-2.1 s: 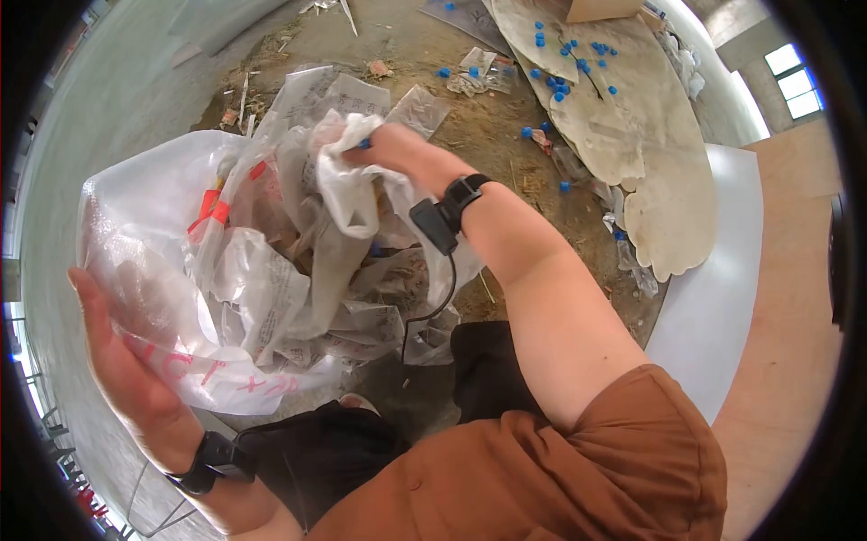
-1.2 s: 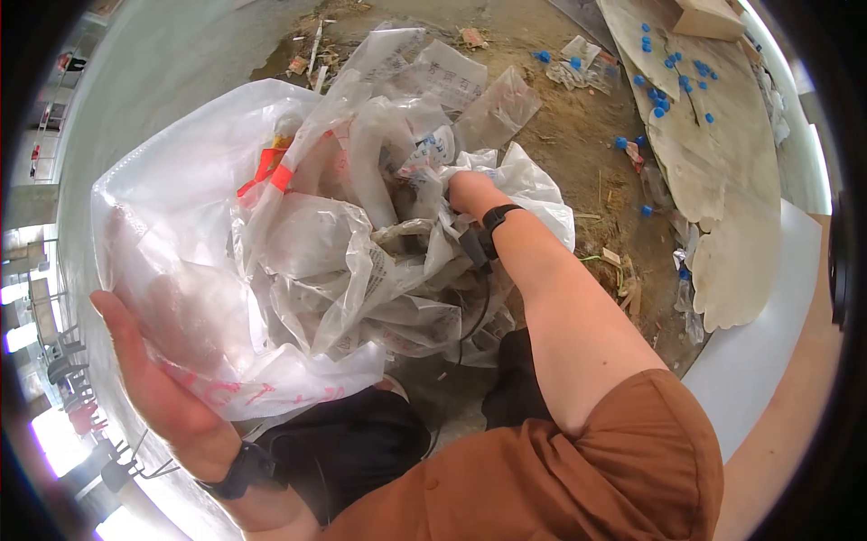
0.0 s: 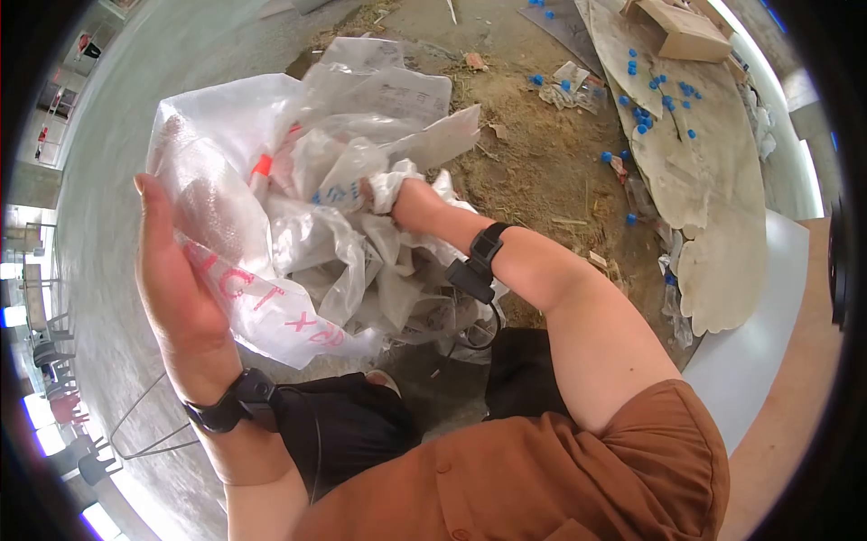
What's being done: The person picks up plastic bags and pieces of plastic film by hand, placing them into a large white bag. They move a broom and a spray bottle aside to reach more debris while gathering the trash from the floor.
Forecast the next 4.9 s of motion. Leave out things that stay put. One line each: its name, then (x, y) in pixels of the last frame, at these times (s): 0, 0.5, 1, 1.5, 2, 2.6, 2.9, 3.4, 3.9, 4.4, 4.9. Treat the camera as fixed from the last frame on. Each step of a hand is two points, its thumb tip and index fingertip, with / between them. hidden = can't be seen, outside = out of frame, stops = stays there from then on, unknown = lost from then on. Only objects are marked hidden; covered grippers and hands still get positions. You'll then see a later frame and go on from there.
large translucent white bag with red writing: (224, 223) (186, 269) (147, 268) (149, 262) (165, 264) (228, 235) (246, 214) (252, 217) (241, 230) (224, 254) (293, 298)
small crumpled white plastic bag: (413, 189) (327, 259) (353, 272) (362, 217) (479, 168) (646, 312) (610, 329) (605, 317) (587, 263) (579, 252) (454, 237)
bundle of clear plastic bags and film: (359, 203) (275, 187) (282, 202) (303, 218) (361, 243) stops
small flattened printed carton: hidden hidden hidden hidden hidden (615, 292) (615, 278) (632, 265) (551, 227) (465, 214) (322, 200)
left hand: (142, 175)/(193, 151) (128, 210)/(162, 186) (82, 242)/(118, 196) (70, 250)/(97, 214) (74, 262)/(100, 223) (112, 231)/(145, 207) (136, 192)/(166, 183) (175, 166)/(211, 160) (158, 200)/(196, 178) (149, 225)/(183, 195) (216, 154)/(242, 141)
right hand: (393, 208)/(391, 206) (294, 309)/(297, 305) (272, 304)/(270, 299) (323, 265)/(319, 254) (475, 148)/(483, 134) (654, 299)/(658, 301) (624, 299)/(631, 301) (631, 284)/(637, 285) (569, 237)/(573, 230) (536, 250)/(539, 246) (431, 173)/(433, 161)

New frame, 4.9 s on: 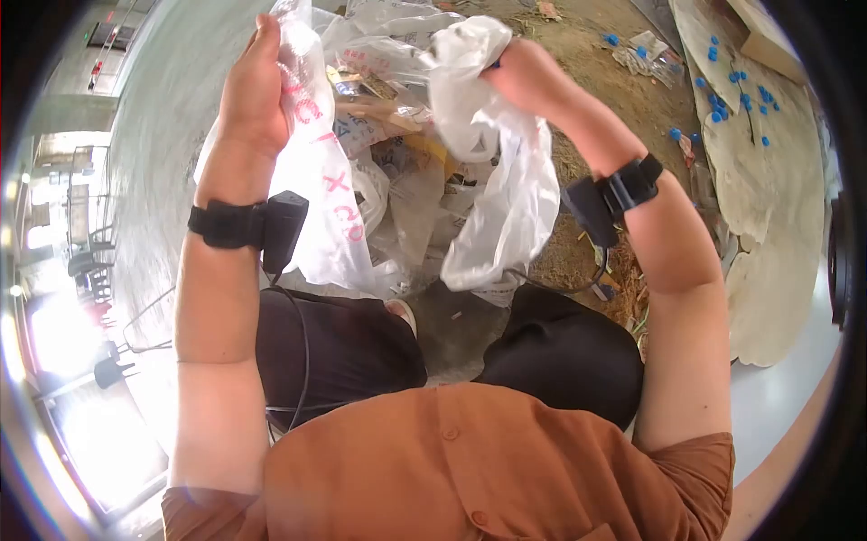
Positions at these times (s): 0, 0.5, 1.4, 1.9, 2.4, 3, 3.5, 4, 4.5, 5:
large translucent white bag with red writing: (312, 169) (288, 165) (248, 132) (238, 119) (209, 91) (223, 98) (236, 101) (239, 100) (256, 96) (230, 77)
small crumpled white plastic bag: (494, 149) (539, 187) (504, 241) (394, 135) (406, 187) (451, 143) (571, 154) (592, 174) (509, 145) (502, 40)
bundle of clear plastic bags and film: (393, 149) (393, 149) (395, 134) (372, 96) (369, 113) (367, 95) (389, 111) (394, 111) (396, 108) (361, 57)
left hand: (263, 24)/(292, 21) (209, 49)/(243, 45) (186, 65)/(230, 55) (184, 57)/(229, 47) (141, 70)/(184, 53) (157, 55)/(207, 39) (170, 47)/(216, 36) (176, 41)/(224, 34) (189, 41)/(240, 33) (166, 55)/(220, 41)
right hand: (478, 77)/(483, 70) (502, 249)/(506, 223) (449, 159)/(448, 147) (307, 136)/(308, 123) (308, 188)/(314, 186) (374, 199)/(369, 177) (506, 196)/(513, 188) (577, 164)/(580, 154) (478, 134)/(474, 127) (482, 24)/(498, 27)

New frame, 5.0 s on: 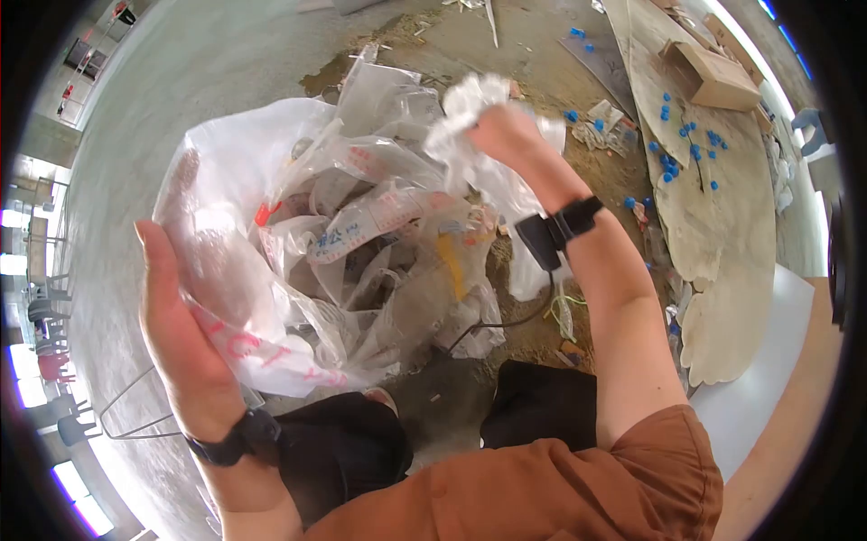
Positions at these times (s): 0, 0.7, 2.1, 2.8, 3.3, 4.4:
large translucent white bag with red writing: (230, 250) (212, 251) (340, 267) (256, 288) (276, 322) (254, 255)
small crumpled white plastic bag: (481, 149) (496, 145) (374, 302) (306, 277) (484, 246) (449, 338)
bundle of clear plastic bags and film: (379, 237) (352, 227) (419, 218) (359, 223) (408, 348) (352, 268)
left hand: (146, 221)/(205, 188) (113, 274)/(166, 211) (294, 259)/(353, 238) (141, 276)/(212, 199) (165, 290)/(245, 198) (145, 224)/(209, 158)
right hand: (463, 133)/(477, 133) (421, 170)/(431, 166) (345, 257)/(341, 251) (273, 269)/(277, 256) (464, 271)/(457, 252) (426, 305)/(427, 300)

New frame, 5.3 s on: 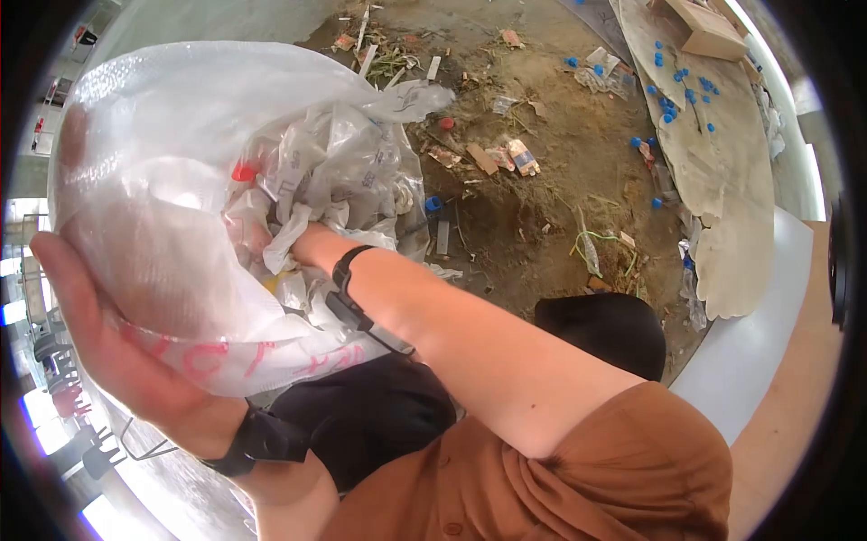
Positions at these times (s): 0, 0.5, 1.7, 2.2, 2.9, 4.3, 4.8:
large translucent white bag with red writing: (169, 230) (195, 245) (228, 189) (247, 183) (269, 169) (159, 226) hidden
small crumpled white plastic bag: (301, 250) (431, 257) (466, 236) (445, 248) (437, 248) (374, 314) (404, 520)
bundle of clear plastic bags and film: (325, 196) (325, 209) (325, 209) (347, 207) (413, 193) (276, 114) hidden
left hand: (46, 239)/(108, 187) (65, 224)/(132, 156) (79, 212)/(109, 196) (120, 176)/(146, 165) (143, 128)/(176, 111) unknown
right hand: (289, 252)/(285, 244) (397, 235)/(402, 213) (439, 226)/(447, 225) (415, 235)/(421, 227) (416, 235)/(414, 226) (322, 267)/(332, 249) (196, 354)/(206, 279)

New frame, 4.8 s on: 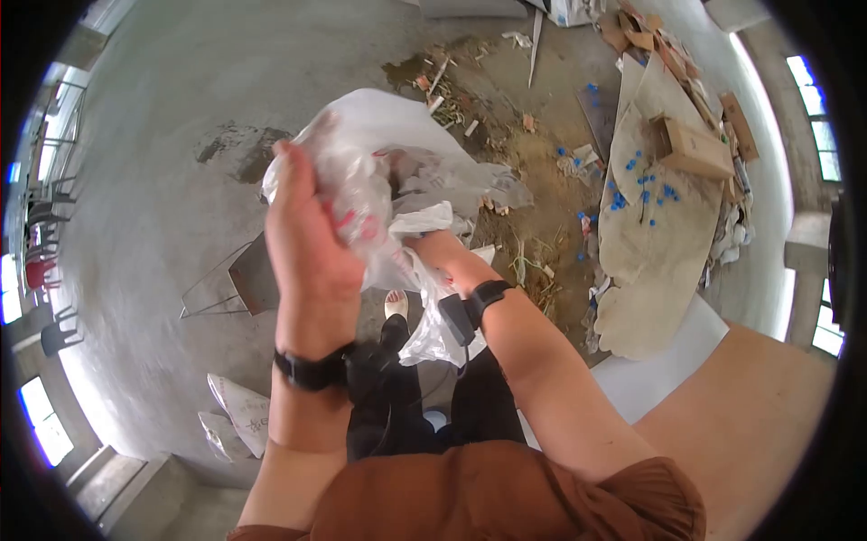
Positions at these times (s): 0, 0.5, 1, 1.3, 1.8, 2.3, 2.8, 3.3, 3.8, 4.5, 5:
large translucent white bag with red writing: (359, 162) (397, 128) (289, 112) (270, 93) (230, 152) (248, 151) (257, 123) (328, 171) (383, 212) (394, 213) (393, 216)
small crumpled white plastic bag: (427, 284) (496, 260) (621, 238) (525, 252) (461, 228) (472, 190) (509, 144) (607, 202) (582, 257) (587, 270) (581, 294)
bundle of clear plastic bags and film: (440, 176) (640, 184) (508, 86) (428, 57) (374, 107) (338, 127) (288, 117) (335, 158) (386, 193) (399, 188) (406, 195)
right hand: (405, 239)/(402, 226) (478, 196)/(479, 176) (642, 163)/(637, 153) (559, 209)/(565, 207) (480, 195)/(486, 194) (464, 142)/(474, 132) (490, 63)/(497, 53) (623, 116)/(616, 106) (604, 195)/(616, 184) (612, 233)/(625, 229) (613, 256)/(624, 252)

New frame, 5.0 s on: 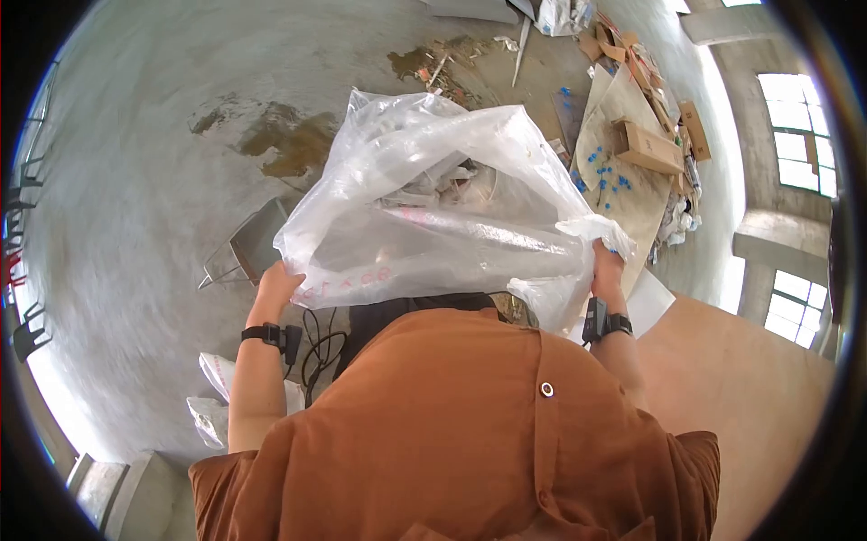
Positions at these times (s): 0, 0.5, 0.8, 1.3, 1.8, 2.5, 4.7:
large translucent white bag with red writing: (433, 203) (438, 205) (453, 200) (455, 194) (482, 210) (494, 240) (577, 165)
small crumpled white plastic bag: (572, 266) (569, 269) (569, 268) (572, 274) (587, 295) (596, 274) (714, 253)
bundle of clear plastic bags and film: (440, 185) (450, 184) (462, 182) (459, 176) (461, 182) (500, 230) (566, 163)
left hand: (301, 276)/(289, 268) (305, 235)/(263, 207) (336, 207)/(309, 175) (421, 166)/(396, 123) (411, 144)/(409, 138) (454, 247)/(442, 237) (531, 47)/(531, 35)
right hand: (597, 240)/(602, 237) (593, 244)/(598, 239) (592, 246)/(594, 242) (581, 260)/(591, 245) (594, 281)/(603, 262) (606, 264)/(608, 253) (746, 248)/(735, 237)

